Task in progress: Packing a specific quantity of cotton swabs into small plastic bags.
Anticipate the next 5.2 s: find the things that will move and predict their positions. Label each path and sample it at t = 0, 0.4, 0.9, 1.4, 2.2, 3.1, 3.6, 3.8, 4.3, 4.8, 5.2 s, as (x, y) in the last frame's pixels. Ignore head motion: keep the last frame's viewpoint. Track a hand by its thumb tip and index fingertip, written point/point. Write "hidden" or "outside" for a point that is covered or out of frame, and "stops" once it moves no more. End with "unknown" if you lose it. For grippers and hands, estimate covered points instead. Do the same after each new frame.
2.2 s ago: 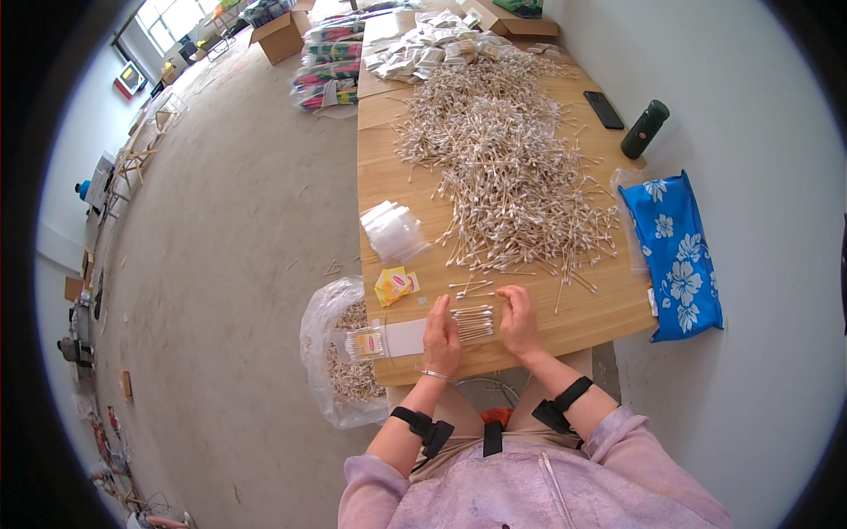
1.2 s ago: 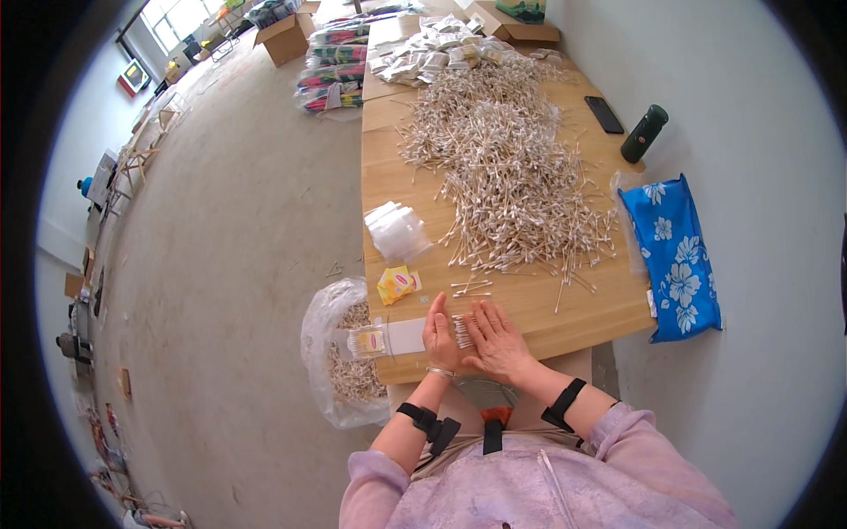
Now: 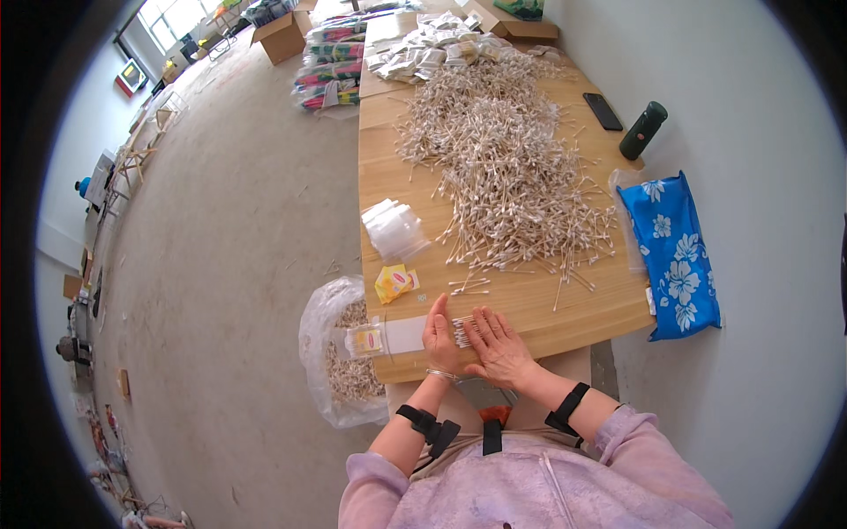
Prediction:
right hand: (466, 369)/(467, 321) (467, 348)/(467, 309) (471, 321)/(475, 293) (468, 340)/(470, 307) (461, 354)/(469, 313) unknown

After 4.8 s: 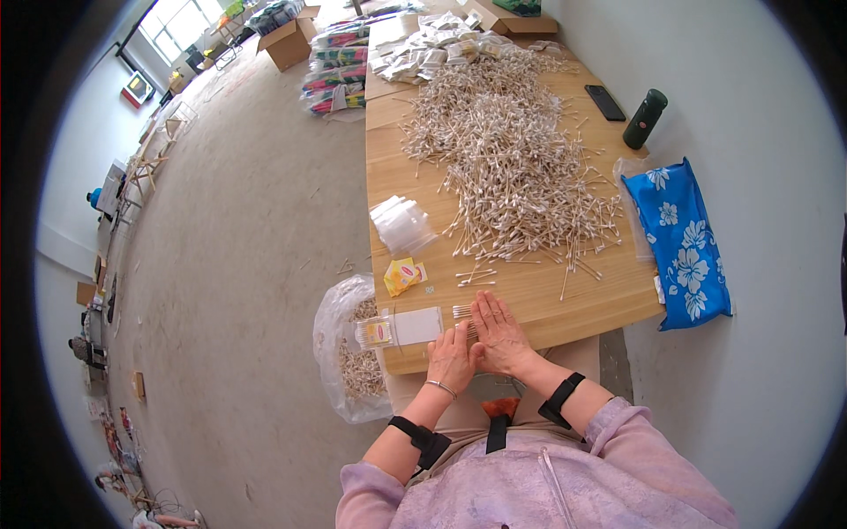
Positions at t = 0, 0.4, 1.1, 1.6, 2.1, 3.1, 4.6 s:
first bunch of cotton swabs: (467, 317) (470, 321) (469, 322) (468, 324) (465, 324) (418, 327) hidden
left hand: (479, 345)/(465, 318) (468, 343)/(463, 312) (467, 340)/(461, 305) (465, 340)/(461, 309) (459, 320)/(448, 298) (405, 317)/(408, 301) (364, 318)/(366, 321)
right hand: (476, 348)/(477, 302) (469, 355)/(476, 303) (468, 355)/(475, 303) (467, 360)/(476, 308) (463, 353)/(475, 309) (423, 349)/(430, 309) unknown

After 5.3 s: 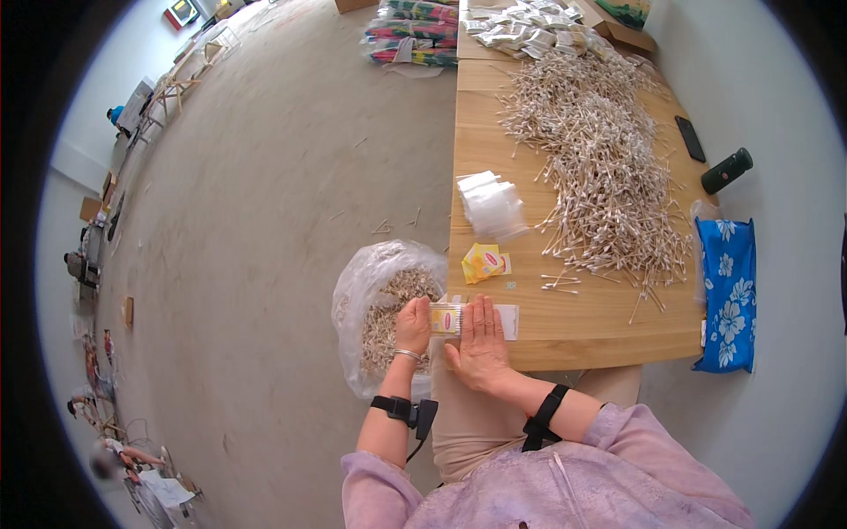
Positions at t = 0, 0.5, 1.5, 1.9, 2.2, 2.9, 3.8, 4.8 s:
second bunch of cotton swabs: hidden hidden hidden hidden hidden (548, 298) (572, 308) (563, 313)
left hand: (426, 297)/(429, 312) (427, 295)/(429, 310) (401, 292)/(420, 283) (412, 298)/(430, 282) (425, 297)/(434, 281) (508, 314)/(513, 293) (549, 321)/(553, 314) (552, 322)/(552, 300)

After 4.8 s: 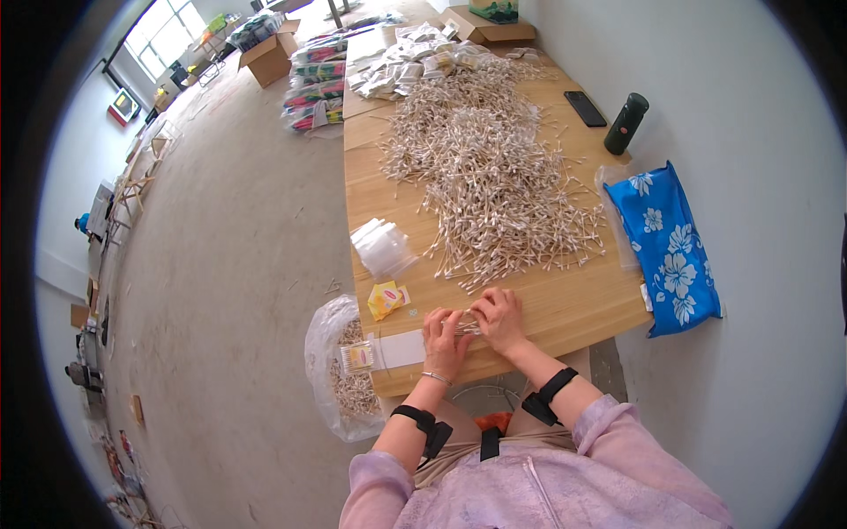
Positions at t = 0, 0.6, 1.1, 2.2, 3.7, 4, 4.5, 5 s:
second bunch of cotton swabs: (467, 325) (475, 326) (467, 327) (467, 327) (447, 325) (446, 320) (449, 326) (451, 336)
left hand: (471, 335)/(462, 315) (468, 331)/(459, 313) (455, 297)/(448, 291) (477, 402)/(475, 399) (445, 329)/(442, 311) (433, 324)/(428, 305) (426, 323)/(422, 304) (423, 328)/(421, 308)
right hand: (476, 313)/(476, 309) (472, 279)/(471, 279) (466, 287)/(469, 285) (497, 302)/(491, 297) (459, 342)/(462, 306) (447, 344)/(456, 298) (455, 349)/(461, 305) (457, 377)/(456, 330)

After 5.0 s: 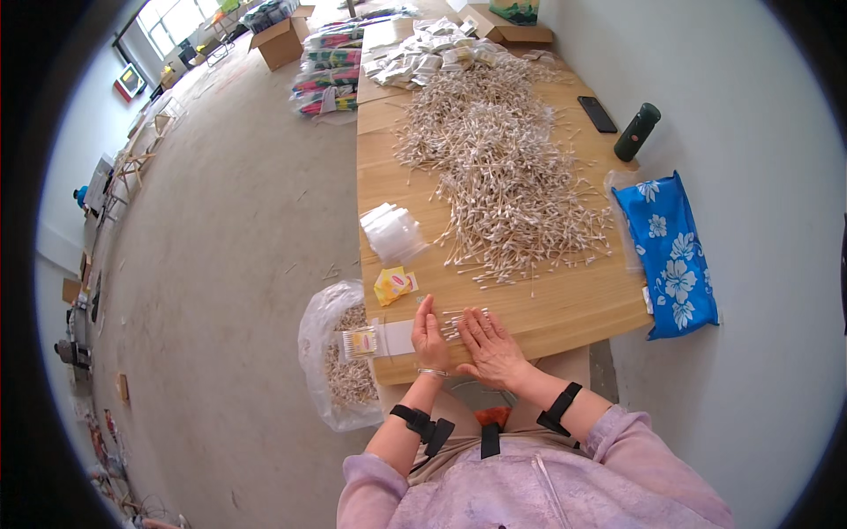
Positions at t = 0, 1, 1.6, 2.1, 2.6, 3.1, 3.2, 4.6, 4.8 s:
left hand: (429, 316)/(427, 297) (431, 310)/(435, 293) (467, 329)/(460, 307) (453, 322)/(447, 302) (461, 320)/(458, 297) (431, 311)/(426, 293) (424, 309)/(423, 293) (465, 361)/(457, 334) (466, 362)/(458, 334)
right hand: (459, 368)/(462, 321) (469, 311)/(469, 287) (506, 289)/(505, 280) (485, 301)/(480, 285) (494, 293)/(489, 292) (480, 298)/(476, 285) (481, 300)/(478, 284) (453, 354)/(461, 301) (454, 356)/(462, 302)

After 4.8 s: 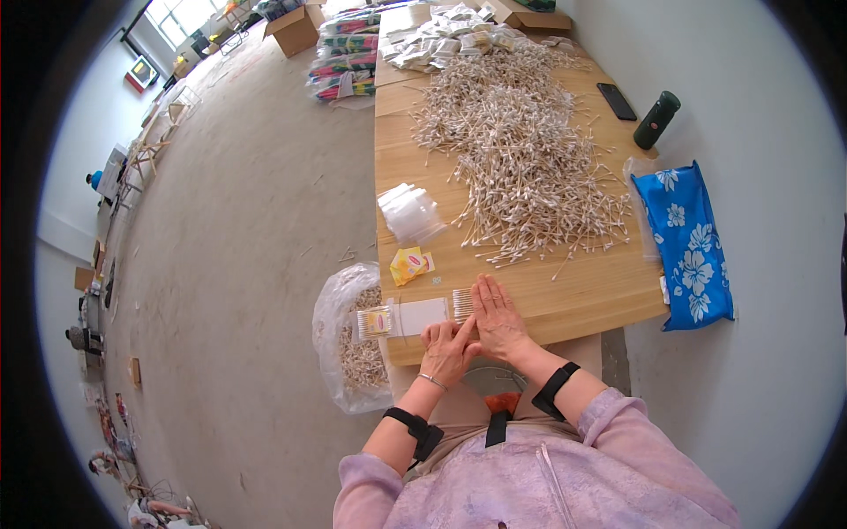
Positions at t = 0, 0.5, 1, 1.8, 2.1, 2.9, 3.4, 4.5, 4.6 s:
left hand: (479, 346)/(473, 317) (482, 344)/(468, 311) (480, 338)/(466, 308) (477, 326)/(462, 299) (471, 324)/(463, 301) (466, 322)/(459, 293) (466, 322)/(460, 297) (451, 300)/(446, 288) (451, 300)/(446, 288)

